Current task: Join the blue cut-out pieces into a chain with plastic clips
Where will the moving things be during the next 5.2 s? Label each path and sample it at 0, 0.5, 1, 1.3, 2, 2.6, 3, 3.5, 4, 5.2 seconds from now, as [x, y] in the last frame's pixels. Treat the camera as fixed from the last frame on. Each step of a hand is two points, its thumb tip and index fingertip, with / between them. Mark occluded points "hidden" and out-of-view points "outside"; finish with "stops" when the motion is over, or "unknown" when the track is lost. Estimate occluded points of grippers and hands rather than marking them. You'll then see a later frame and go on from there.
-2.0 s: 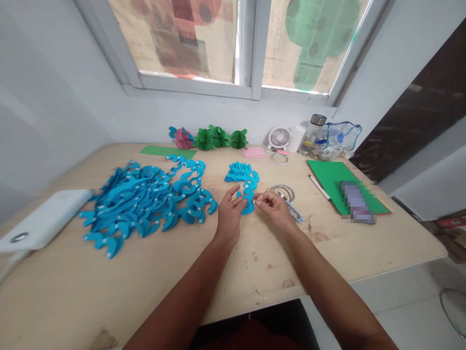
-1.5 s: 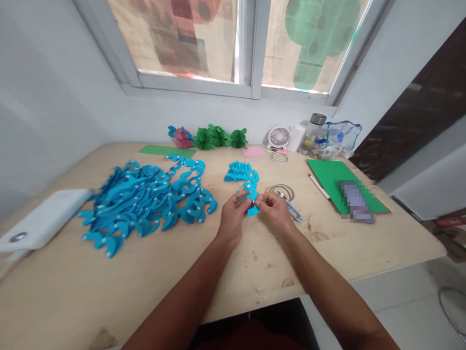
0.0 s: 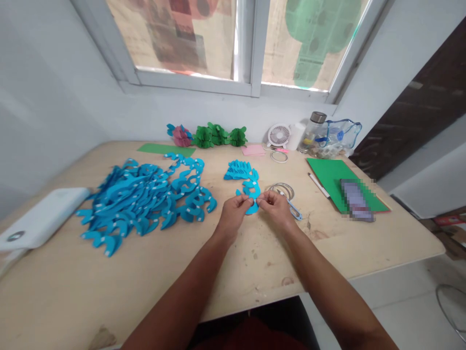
short chain of blue cut-out pieces: [252, 205] [251, 205] [251, 205] [251, 205] [252, 205] [254, 203] [252, 199] [253, 199] [255, 201] [248, 195]
right hand: [257, 201]/[259, 203] [257, 202]/[258, 204] [257, 202]/[256, 205] [257, 203]/[256, 207] [260, 201]/[260, 203] [259, 199]/[262, 204] [287, 188]/[284, 189] [287, 194]/[284, 193] [285, 194]/[283, 194] [259, 201]/[258, 202]

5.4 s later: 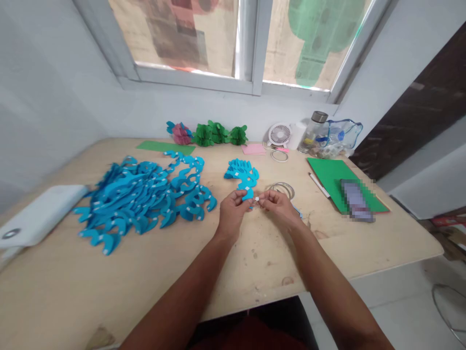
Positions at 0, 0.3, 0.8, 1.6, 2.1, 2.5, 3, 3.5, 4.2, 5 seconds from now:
short chain of blue cut-out pieces: [249, 194] [248, 195] [249, 196] [251, 197] [257, 196] [256, 194] [257, 189] [258, 191] stops
left hand: [255, 200]/[249, 194] [256, 201]/[249, 194] [256, 203]/[249, 195] [258, 204]/[252, 194] [255, 201]/[256, 201] [254, 203]/[256, 206] stops

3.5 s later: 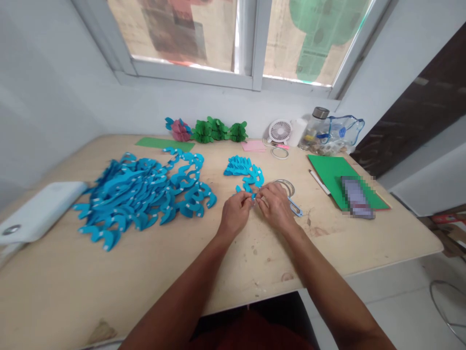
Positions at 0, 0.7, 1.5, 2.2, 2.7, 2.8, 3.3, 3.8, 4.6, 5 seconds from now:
short chain of blue cut-out pieces: [258, 188] [260, 189] [261, 189] [260, 188] [256, 188] [258, 187] [258, 189] [256, 191] [245, 195] [244, 200]
left hand: [249, 199]/[255, 203] [250, 201]/[256, 203] [252, 202]/[257, 205] [252, 202]/[257, 205] [252, 198]/[255, 203] [252, 198]/[254, 203] [253, 197]/[254, 203] [255, 196]/[256, 194] [248, 191]/[233, 175] [248, 191]/[233, 174]
right hand: [259, 198]/[257, 202] [258, 198]/[258, 202] [259, 199]/[259, 202] [258, 201]/[259, 203] [258, 198]/[259, 196] [261, 195]/[264, 190] [261, 193]/[261, 201] [261, 193]/[261, 200] [250, 201]/[258, 209] [253, 198]/[256, 210]

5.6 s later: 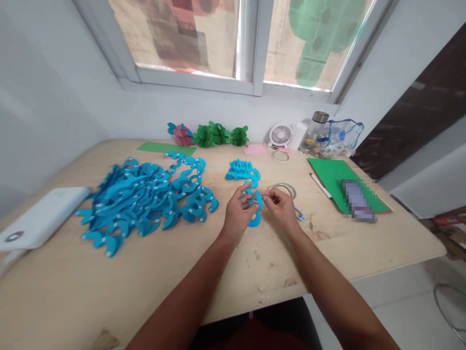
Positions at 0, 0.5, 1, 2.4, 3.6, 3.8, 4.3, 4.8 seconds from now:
left hand: [261, 205]/[253, 184] [259, 206]/[255, 189] [260, 202]/[254, 195] [262, 202]/[259, 202] stops

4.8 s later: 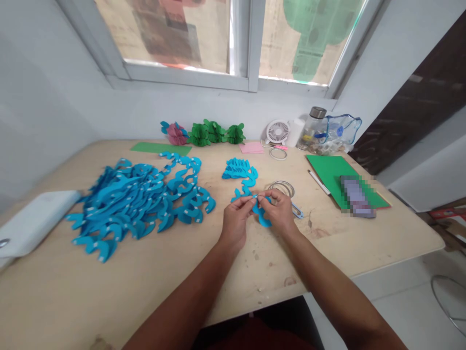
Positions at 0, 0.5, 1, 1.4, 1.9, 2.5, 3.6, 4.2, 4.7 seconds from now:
right hand: [260, 197]/[258, 200] [257, 199]/[254, 202] [256, 200]/[251, 200] [258, 200]/[252, 198] [260, 199]/[254, 197] [258, 200]/[251, 196] [258, 201]/[250, 197] [298, 180]/[294, 175] [286, 192]/[283, 192]

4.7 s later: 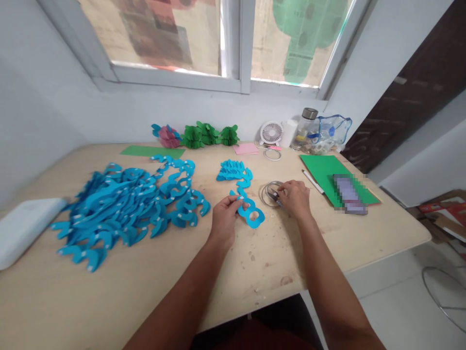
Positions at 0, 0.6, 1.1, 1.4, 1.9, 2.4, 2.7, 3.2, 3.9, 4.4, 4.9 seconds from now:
small metal thread snips: [278, 198] [278, 198] [278, 198] [278, 198] [276, 201] [273, 198] [262, 206] [256, 211] stops
left hand: [245, 199]/[242, 198] [246, 199]/[243, 198] [251, 203]/[250, 202] [250, 203]/[245, 194] [251, 206]/[247, 194] [246, 206]/[250, 193] [249, 207]/[256, 204] [254, 205]/[253, 209] [252, 204]/[252, 210] stops
right hand: [281, 192]/[278, 192] [280, 195]/[274, 193] [278, 195]/[277, 192] [280, 194]/[279, 195] [279, 198]/[277, 199] [274, 191]/[274, 193] [262, 195]/[265, 197] [259, 197]/[259, 196] [258, 201]/[253, 201] [258, 201]/[256, 203] [256, 201]/[258, 203]

